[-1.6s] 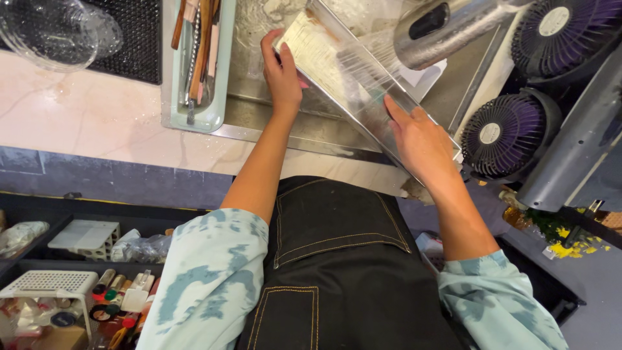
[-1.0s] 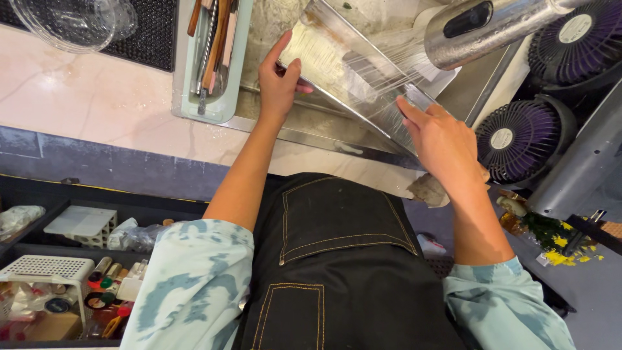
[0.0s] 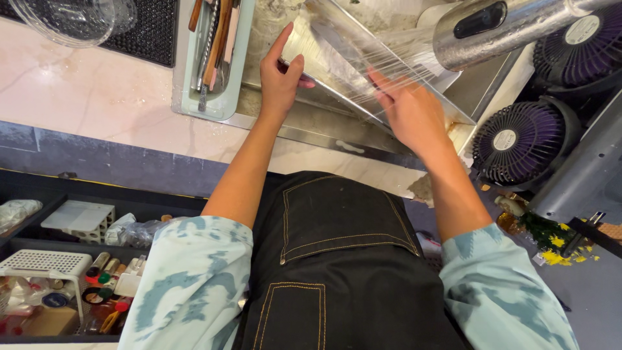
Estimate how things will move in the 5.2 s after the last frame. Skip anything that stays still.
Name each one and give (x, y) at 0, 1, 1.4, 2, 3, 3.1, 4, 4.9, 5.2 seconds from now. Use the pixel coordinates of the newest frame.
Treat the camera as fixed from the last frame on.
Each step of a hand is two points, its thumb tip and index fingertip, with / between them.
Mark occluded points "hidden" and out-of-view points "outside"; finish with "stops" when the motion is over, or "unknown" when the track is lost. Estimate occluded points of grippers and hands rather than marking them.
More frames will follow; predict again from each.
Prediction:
long rectangular metal pan: (367, 72) (371, 75) (366, 73) (368, 74) (365, 74) (364, 74) (368, 73) (379, 68) (331, 57)
long knife with wooden handle: (369, 74) (375, 77) (368, 73) (360, 74) (357, 62) (361, 60) (372, 59) (375, 63) (391, 92)
left hand: (300, 58)/(292, 23) (302, 57)/(293, 22) (301, 56)/(291, 20) (300, 57)/(290, 21) (298, 57)/(289, 23) (297, 57)/(287, 22) (300, 56)/(291, 24) (306, 54)/(288, 12) (282, 70)/(254, 25)
right hand: (377, 96)/(369, 67) (378, 94)/(372, 74) (375, 92)/(367, 72) (367, 91)/(358, 73) (366, 82)/(356, 56) (373, 80)/(363, 55) (379, 85)/(374, 58) (383, 90)/(379, 63) (399, 122)/(398, 96)

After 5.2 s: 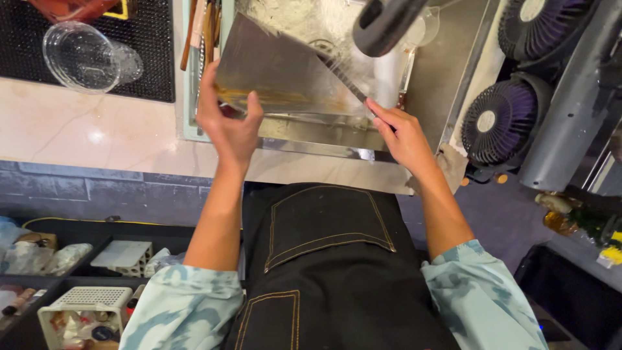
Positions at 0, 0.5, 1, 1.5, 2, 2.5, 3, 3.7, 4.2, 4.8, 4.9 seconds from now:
long rectangular metal pan: (292, 76) (284, 76) (316, 89) (311, 74) (313, 73) (318, 73) (311, 74) (327, 60) (333, 50) (360, 53) (358, 53)
long knife with wooden handle: (362, 97) (366, 112) (360, 95) (377, 86) (398, 76) (410, 70) (368, 87) (349, 78) (356, 65) (390, 65) (387, 67)
left hand: (253, 93)/(218, 62) (255, 108)/(213, 89) (271, 113)/(265, 87) (267, 83)/(288, 53) (269, 75)/(284, 52) (268, 75)/(282, 54) (250, 94)/(264, 67) (261, 65)/(272, 44) (269, 57)/(283, 34) (336, 34)/(352, 6) (340, 34)/(357, 3)
right hand: (375, 123)/(369, 99) (372, 121)/(366, 108) (366, 105)/(359, 90) (385, 98)/(370, 74) (404, 86)/(395, 72) (409, 72)/(403, 68) (371, 89)/(366, 80) (353, 80)/(357, 77) (356, 64)/(361, 62) (381, 68)/(384, 65) (379, 72)/(388, 70)

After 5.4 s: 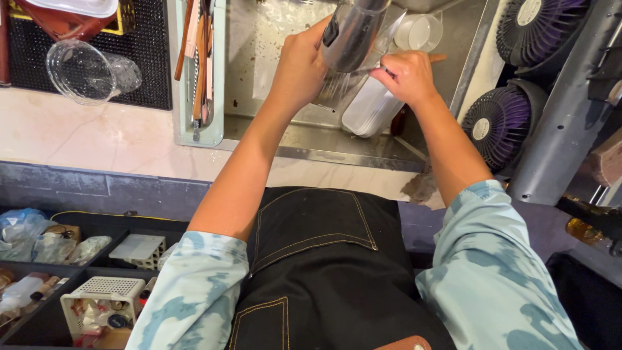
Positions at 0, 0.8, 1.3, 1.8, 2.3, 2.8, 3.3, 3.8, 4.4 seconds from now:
long rectangular metal pan: (350, 60) (349, 64) (350, 64) (346, 67) (354, 62) (363, 56) (359, 52) (361, 55) (362, 61)
left hand: (334, 42)/(344, 18) (318, 37)/(332, 12) (322, 38)/(338, 13) (319, 41)/(334, 13) (338, 31)/(345, 35) (358, 21)/outside (336, 23)/(342, 30) (337, 29)/(343, 18) (338, 20)/(352, 28)

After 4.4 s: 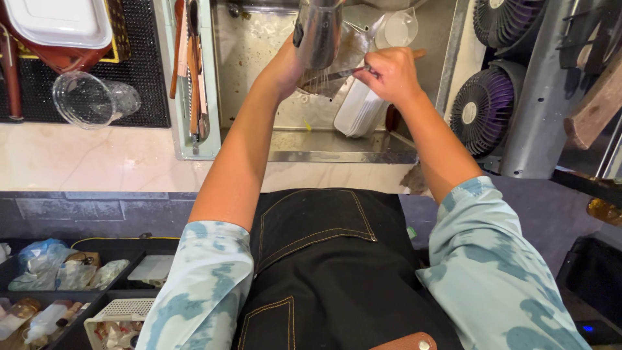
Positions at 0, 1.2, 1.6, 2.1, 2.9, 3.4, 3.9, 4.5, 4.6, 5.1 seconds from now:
long rectangular metal pan: (338, 56) (328, 62) (330, 60) (322, 59) (309, 60) (296, 60) (293, 62) (275, 70) (274, 70) (257, 71)
long knife with wooden handle: (362, 69) (355, 72) (361, 69) (356, 73) (352, 82) (352, 68) (353, 64) (355, 58) (331, 60) (324, 73)
left hand: (307, 20)/(325, 27) (321, 46)/(334, 10) (329, 52)/(344, 30) (321, 47)/(341, 21) (291, 51)/(309, 11) (275, 48)/(290, 22) (261, 51)/(276, 27) (225, 61)/(233, 45) (216, 63)/(228, 46) (191, 76)/(200, 57)
right hand: (347, 73)/(370, 71) (347, 79)/(365, 77) (346, 81)/(350, 65) (345, 77)/(361, 76) (343, 86)/(363, 85) (342, 74)/(355, 74) (346, 70)/(361, 71) (356, 53)/(352, 48) (334, 58)/(343, 42) (335, 81)/(327, 74)

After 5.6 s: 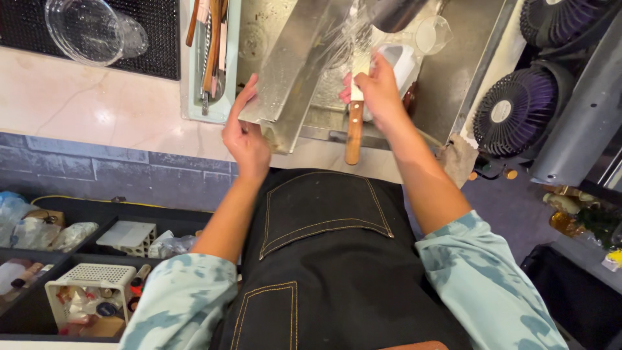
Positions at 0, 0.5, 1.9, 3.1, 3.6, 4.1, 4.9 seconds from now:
long rectangular metal pan: (296, 66) (319, 71) (262, 24) (282, 34) (276, 42) (270, 45) (277, 51)
long knife with wooden handle: (358, 89) (350, 101) (299, 65) (320, 68) (318, 106) (340, 110) (298, 64)
left hand: (251, 109)/(255, 88) (287, 128)/(289, 107) (232, 26)/(262, 19) (256, 38)/(281, 35) (279, 66)/(244, 41) (272, 59)/(237, 31) (271, 64)/(241, 33)
right hand: (357, 77)/(361, 50) (336, 95)/(352, 63) (309, 114)/(302, 61) (326, 106)/(325, 65) (322, 134)/(323, 109) (352, 131)/(347, 111) (303, 80)/(302, 61)

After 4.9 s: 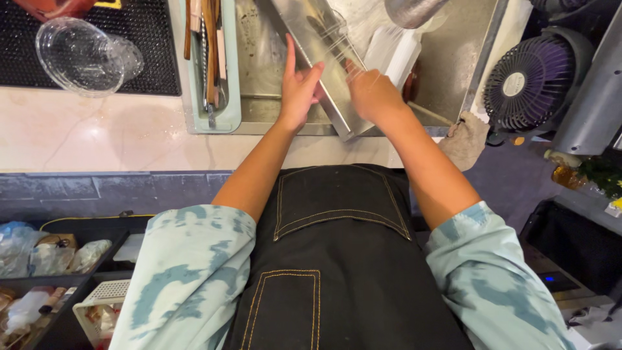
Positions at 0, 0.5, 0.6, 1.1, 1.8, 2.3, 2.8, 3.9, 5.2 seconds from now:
long rectangular metal pan: (324, 53) (324, 58) (322, 58) (323, 56) (320, 52) (319, 48) (316, 42) (305, 40) (315, 52)
long knife with wooden handle: (346, 64) (350, 95) (361, 92) (366, 95) (366, 97) (354, 90) (341, 74) (335, 50) (351, 16)
left hand: (320, 67)/(284, 38) (320, 66)/(284, 38) (319, 66)/(284, 38) (320, 65)/(285, 37) (318, 62)/(282, 37) (318, 62)/(283, 35) (321, 62)/(283, 34) (320, 62)/(283, 34) (309, 48)/(284, 6)
right hand: (353, 80)/(349, 61) (354, 106)/(352, 87) (362, 111)/(359, 93) (365, 115)/(362, 97) (368, 117)/(364, 97) (358, 101)/(355, 83) (346, 88)/(343, 70) (336, 64)/(332, 48) (363, 30)/(344, 0)

